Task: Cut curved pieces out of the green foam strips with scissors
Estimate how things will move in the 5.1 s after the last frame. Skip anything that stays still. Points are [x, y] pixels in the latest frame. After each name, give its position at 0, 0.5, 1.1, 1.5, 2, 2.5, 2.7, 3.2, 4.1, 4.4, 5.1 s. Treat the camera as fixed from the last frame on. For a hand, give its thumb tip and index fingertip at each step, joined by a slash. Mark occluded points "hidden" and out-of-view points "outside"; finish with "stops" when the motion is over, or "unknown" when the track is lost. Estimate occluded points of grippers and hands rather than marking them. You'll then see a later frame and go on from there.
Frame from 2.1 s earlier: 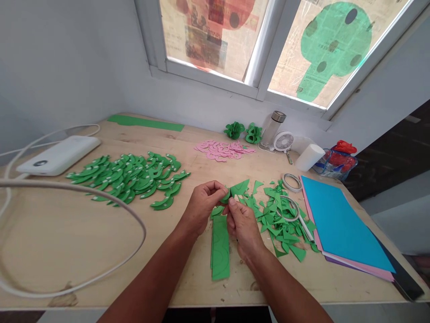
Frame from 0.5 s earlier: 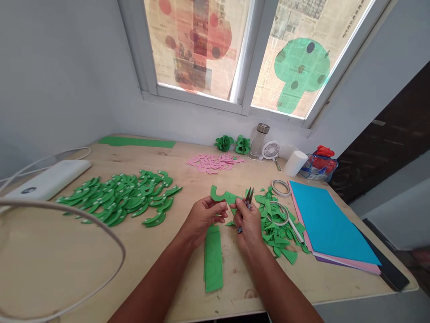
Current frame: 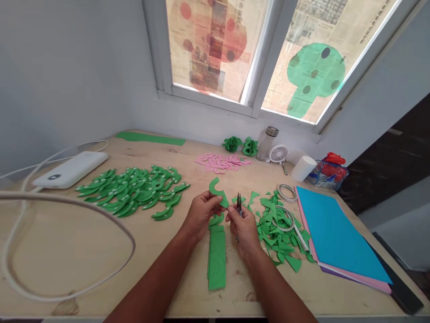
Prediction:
small black thread snips: [239, 210] [251, 204] [257, 205] [255, 205] [240, 210] [228, 212] [233, 205] [245, 202] [253, 201] [241, 210] [234, 214]
curved green foam piece: [219, 193] [223, 197] [222, 204] [221, 205] [218, 196] [207, 191] [209, 192] [223, 198] [238, 189] [232, 186] [232, 192]
left hand: [227, 199]/[224, 199] [230, 202]/[227, 203] [224, 208]/[220, 213] [223, 207]/[221, 210] [223, 197]/[221, 200] [212, 192]/[211, 196] [215, 193]/[212, 196] [229, 206]/[227, 204] [238, 198]/[232, 200] [229, 191]/[224, 195] [230, 195]/[225, 198]
right hand: [229, 204]/[230, 209] [243, 198]/[240, 203] [252, 195]/[242, 204] [251, 195]/[240, 204] [233, 209]/[229, 216] [223, 214]/[218, 221] [228, 205]/[225, 211] [236, 199]/[234, 202] [250, 194]/[245, 200] [243, 196]/[232, 207] [234, 201]/[225, 212]

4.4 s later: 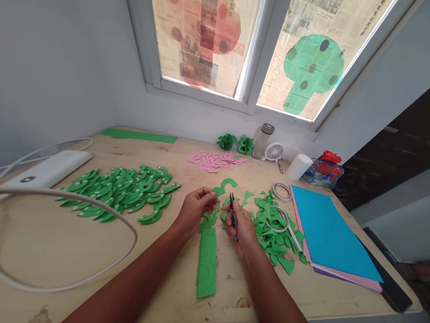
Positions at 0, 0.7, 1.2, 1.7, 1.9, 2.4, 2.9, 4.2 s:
small black thread snips: [233, 214] [225, 219] [225, 218] [224, 219] [223, 218] [223, 217] [222, 213] [221, 209]
curved green foam piece: [223, 188] [224, 196] [224, 197] [224, 197] [224, 197] [224, 197] [224, 198] [216, 202]
right hand: [235, 200]/[224, 210] [225, 205]/[216, 217] [224, 205]/[215, 216] [224, 205]/[216, 217] [224, 205]/[216, 217] [223, 206]/[217, 218] [223, 206]/[217, 219] [222, 207]/[217, 222]

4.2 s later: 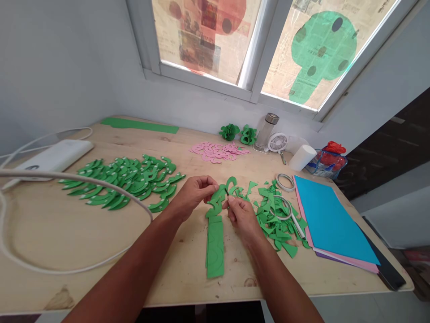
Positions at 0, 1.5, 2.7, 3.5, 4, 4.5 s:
small black thread snips: [228, 196] [241, 189] [232, 199] [232, 203] stops
curved green foam piece: [223, 190] [226, 179] [225, 178] [227, 181] stops
left hand: [222, 187]/[218, 192] [231, 190]/[225, 193] [226, 186]/[222, 188] [228, 189]/[225, 192] stops
right hand: [229, 195]/[224, 209] [236, 192]/[233, 199] [234, 192]/[225, 203] stops

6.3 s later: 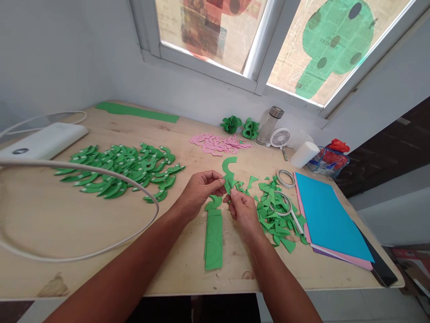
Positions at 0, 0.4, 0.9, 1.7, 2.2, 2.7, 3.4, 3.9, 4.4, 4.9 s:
small black thread snips: [232, 195] [231, 195] [231, 195] [232, 195] [233, 194] [247, 187] [245, 191] [252, 189] [257, 188] [252, 188]
curved green foam piece: [229, 176] [229, 176] [229, 176] [230, 176] [230, 176] [232, 179] [232, 185] [227, 181] [221, 183] [216, 186]
left hand: [230, 182]/[225, 185] [230, 183]/[225, 186] [231, 183]/[226, 186] [232, 184]/[226, 186] [232, 183]/[227, 186] [233, 187]/[228, 189] [236, 188]/[230, 193] [232, 185]/[223, 189] [222, 185]/[216, 190] [214, 191]/[209, 195]
right hand: [232, 188]/[225, 203] [233, 188]/[225, 203] [232, 188]/[226, 203] [233, 188]/[227, 203] [234, 187]/[227, 202] [238, 187]/[235, 189] [233, 194]/[236, 197] [242, 188]/[242, 190] [248, 185]/[246, 190] [243, 187]/[241, 191]

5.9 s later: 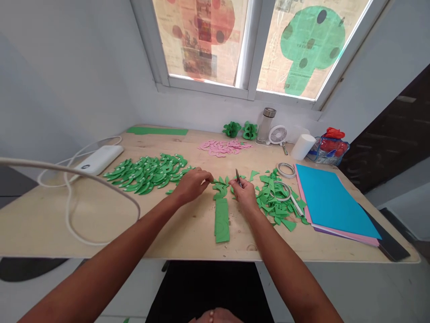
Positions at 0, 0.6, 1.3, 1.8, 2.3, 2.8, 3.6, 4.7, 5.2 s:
small black thread snips: [239, 179] [245, 176] [255, 174] [255, 175] [242, 177] [234, 175] [230, 203] [231, 201] [231, 196]
left hand: [208, 182]/[212, 186] [213, 178]/[217, 185] [230, 190]/[231, 189] [228, 185]/[230, 191] [222, 184]/[221, 184] [211, 207]/[215, 202] [218, 216]/[218, 207] [215, 213]/[217, 211] [215, 201]/[211, 202]
right hand: [230, 181]/[231, 184] [237, 178]/[236, 181] [248, 174]/[246, 175] [248, 175]/[246, 176] [235, 177]/[234, 184] [228, 176]/[232, 186] [227, 210]/[224, 205] [226, 207]/[224, 206] [220, 201]/[224, 204]

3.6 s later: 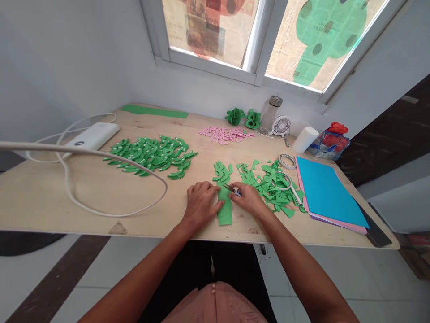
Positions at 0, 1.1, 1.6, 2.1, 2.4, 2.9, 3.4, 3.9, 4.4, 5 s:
small black thread snips: [233, 189] [234, 188] [236, 182] [239, 156] [245, 153] [234, 164] [231, 165] stops
green foam strip: [225, 206] [227, 210] [227, 201] [226, 171] [222, 153] [214, 139] [212, 141] stops
left hand: [221, 201]/[221, 192] [219, 198]/[220, 196] [220, 186]/[216, 187] [228, 177]/[222, 181] [227, 158]/[220, 164] [224, 145]/[219, 148] [225, 148]/[220, 151] [226, 149]/[223, 153] stops
right hand: [230, 196]/[227, 191] [229, 193]/[227, 192] [225, 186]/[228, 190] [228, 159]/[232, 163] [239, 150]/[237, 156] [237, 152]/[228, 161] [233, 153]/[227, 164] [230, 154]/[226, 169] stops

